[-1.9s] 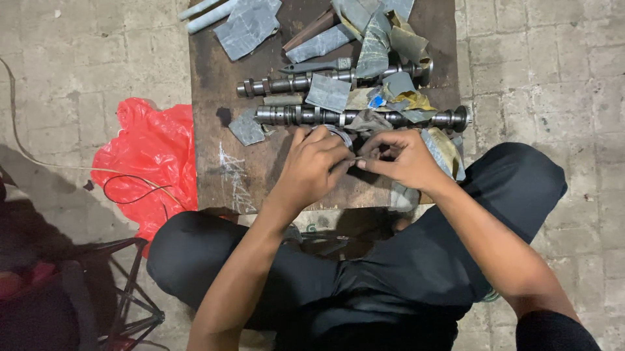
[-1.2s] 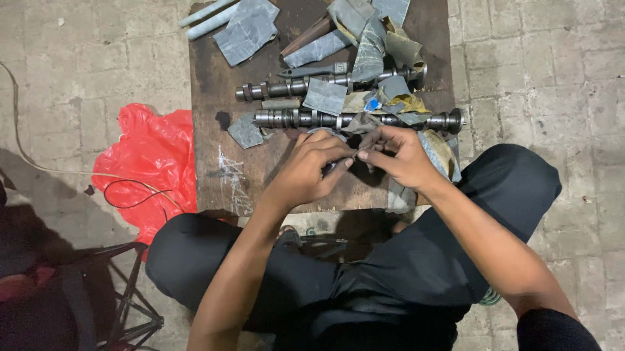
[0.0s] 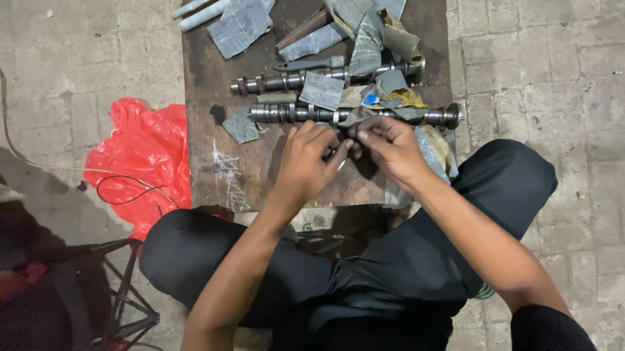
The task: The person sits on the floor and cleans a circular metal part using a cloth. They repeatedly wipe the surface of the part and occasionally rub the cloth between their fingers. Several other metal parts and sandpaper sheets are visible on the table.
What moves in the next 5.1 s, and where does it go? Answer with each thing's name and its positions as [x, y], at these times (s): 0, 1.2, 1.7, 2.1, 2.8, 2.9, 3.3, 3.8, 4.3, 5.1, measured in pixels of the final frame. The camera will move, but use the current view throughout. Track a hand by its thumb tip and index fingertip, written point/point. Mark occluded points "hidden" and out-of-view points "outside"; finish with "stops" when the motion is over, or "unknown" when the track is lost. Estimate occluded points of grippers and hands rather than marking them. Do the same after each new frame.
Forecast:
small folded sandpaper scrap: [353, 137] [348, 160] [349, 153] [351, 159] [345, 154] [343, 158] [343, 157] [342, 160] [340, 166] [346, 159]
left hand: [348, 146]/[335, 151] [341, 188]/[320, 130] [336, 181]/[319, 129] [339, 180]/[321, 128] [335, 179]/[319, 131] [335, 178]/[320, 130] [337, 180]/[321, 131] [323, 179]/[320, 131] [336, 186]/[321, 134] [332, 186]/[321, 134]
right hand: [359, 134]/[360, 127] [348, 161]/[351, 157] [351, 155]/[349, 151] [354, 167]/[348, 163] [352, 158]/[355, 165] [349, 163]/[357, 172] [350, 163]/[359, 168] [345, 166]/[354, 172] [345, 175]/[350, 179] [361, 170]/[354, 166]

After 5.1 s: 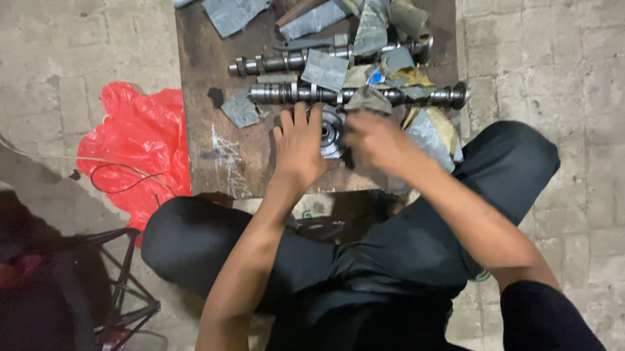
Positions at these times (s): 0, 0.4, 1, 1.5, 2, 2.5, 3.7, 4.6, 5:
small folded sandpaper scrap: [344, 137] [355, 144] [352, 144] [353, 129] [353, 136] [352, 137] [350, 137] [349, 143] [349, 143]
left hand: [329, 165]/[318, 111] [327, 161]/[318, 110] [337, 164]/[319, 107] [336, 163]/[319, 110] [344, 167]/[321, 110] [339, 163]/[321, 108] [346, 155]/[329, 117] [327, 121]/[327, 112] [327, 121]/[326, 112]
right hand: [359, 148]/[352, 144] [360, 150]/[363, 144] [359, 149]/[355, 136] [359, 132]/[358, 125] [358, 138]/[353, 130] [353, 140]/[350, 129] [353, 132]/[359, 139] [355, 142]/[359, 145] [348, 146]/[353, 147]

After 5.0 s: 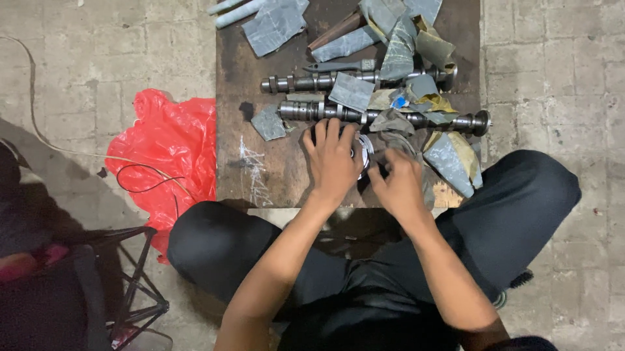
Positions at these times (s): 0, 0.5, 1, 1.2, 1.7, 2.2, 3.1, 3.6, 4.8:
small folded sandpaper scrap: [373, 164] [375, 164] [374, 161] [373, 147] [373, 149] [373, 148] [373, 145] [372, 156] [369, 170]
right hand: [373, 167]/[377, 169] [377, 165]/[380, 169] [373, 166]/[376, 166] [376, 149]/[377, 152] [372, 154]/[375, 155] [372, 154]/[375, 154] [372, 144]/[373, 148] [374, 158]/[376, 157] [371, 172]/[369, 172]

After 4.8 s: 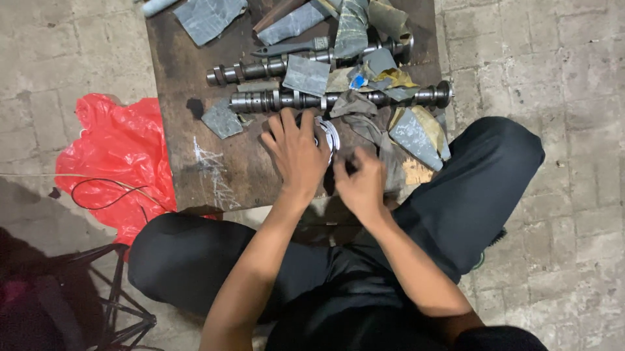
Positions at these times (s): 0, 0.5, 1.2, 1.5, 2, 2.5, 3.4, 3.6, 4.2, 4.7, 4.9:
small folded sandpaper scrap: [338, 157] [334, 164] [357, 163] [357, 169] [360, 168] [365, 170] [367, 178] [365, 178] [357, 171] stops
left hand: [316, 128]/[313, 120] [314, 128]/[315, 119] [329, 131]/[317, 119] [348, 158]/[350, 151] [354, 167]/[359, 161] [359, 171]/[361, 169] [366, 182]/[370, 167] [364, 181]/[365, 180] [353, 171]/[359, 157] [348, 175]/[352, 163] [349, 175]/[351, 166]
right hand: [340, 159]/[338, 159] [336, 170]/[337, 164] [358, 165]/[360, 162] [362, 175]/[369, 165] [359, 173]/[363, 165] [368, 170]/[372, 170] [373, 178]/[369, 178] [369, 179]/[364, 184] [360, 175]/[356, 177] stops

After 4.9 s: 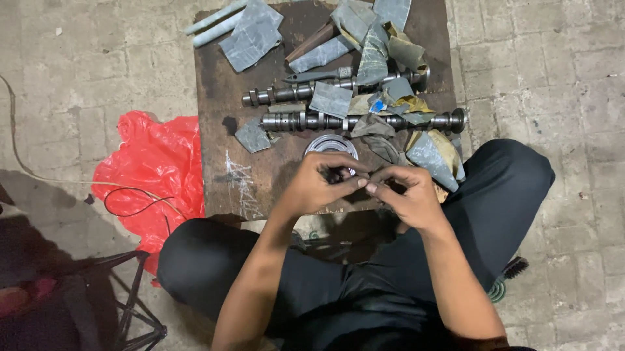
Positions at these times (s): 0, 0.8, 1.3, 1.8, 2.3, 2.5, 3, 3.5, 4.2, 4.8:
small folded sandpaper scrap: [369, 180] [366, 179] [363, 181] [365, 194] [364, 176] [358, 176] [362, 172] [362, 161] [365, 170] [361, 168]
left hand: [363, 183]/[365, 175] [358, 181]/[362, 174] [357, 181]/[363, 178] [363, 185]/[363, 168] [328, 160]/[327, 151] [330, 170]/[324, 153] [345, 196]/[339, 151] [345, 192]/[339, 161] stops
right hand: [373, 187]/[371, 186] [375, 184]/[372, 184] [375, 186]/[371, 188] [373, 191]/[371, 193] [372, 174]/[369, 173] [367, 176]/[364, 175] [370, 172]/[365, 174] [367, 160]/[365, 163] [367, 171]/[367, 170] [364, 169]/[366, 170]

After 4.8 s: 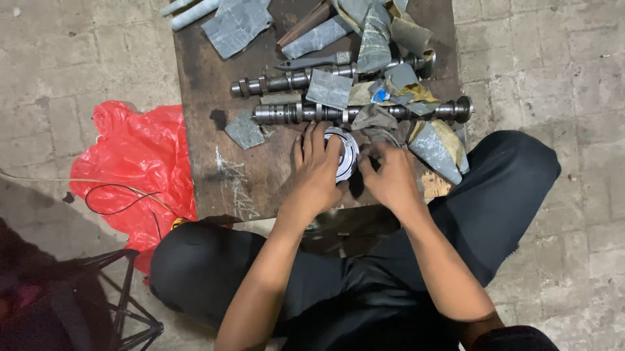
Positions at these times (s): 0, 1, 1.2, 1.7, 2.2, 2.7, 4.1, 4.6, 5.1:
small folded sandpaper scrap: [360, 156] [353, 138] [354, 141] [357, 170] [356, 159] [353, 161] [354, 154] [352, 147] [353, 158]
left hand: [344, 185]/[337, 155] [352, 184]/[344, 146] [352, 181]/[343, 130] [348, 187]/[336, 124] [343, 186]/[340, 128] [343, 186]/[339, 129] [344, 188]/[342, 129] [346, 186]/[344, 126] [346, 190]/[342, 123]
right hand: [364, 157]/[365, 158] [356, 139]/[359, 140] [359, 144]/[361, 146] [362, 173]/[359, 171] [354, 162]/[361, 156] [356, 162]/[359, 168] [359, 157]/[362, 164] [358, 147]/[359, 152] [356, 158]/[356, 158]

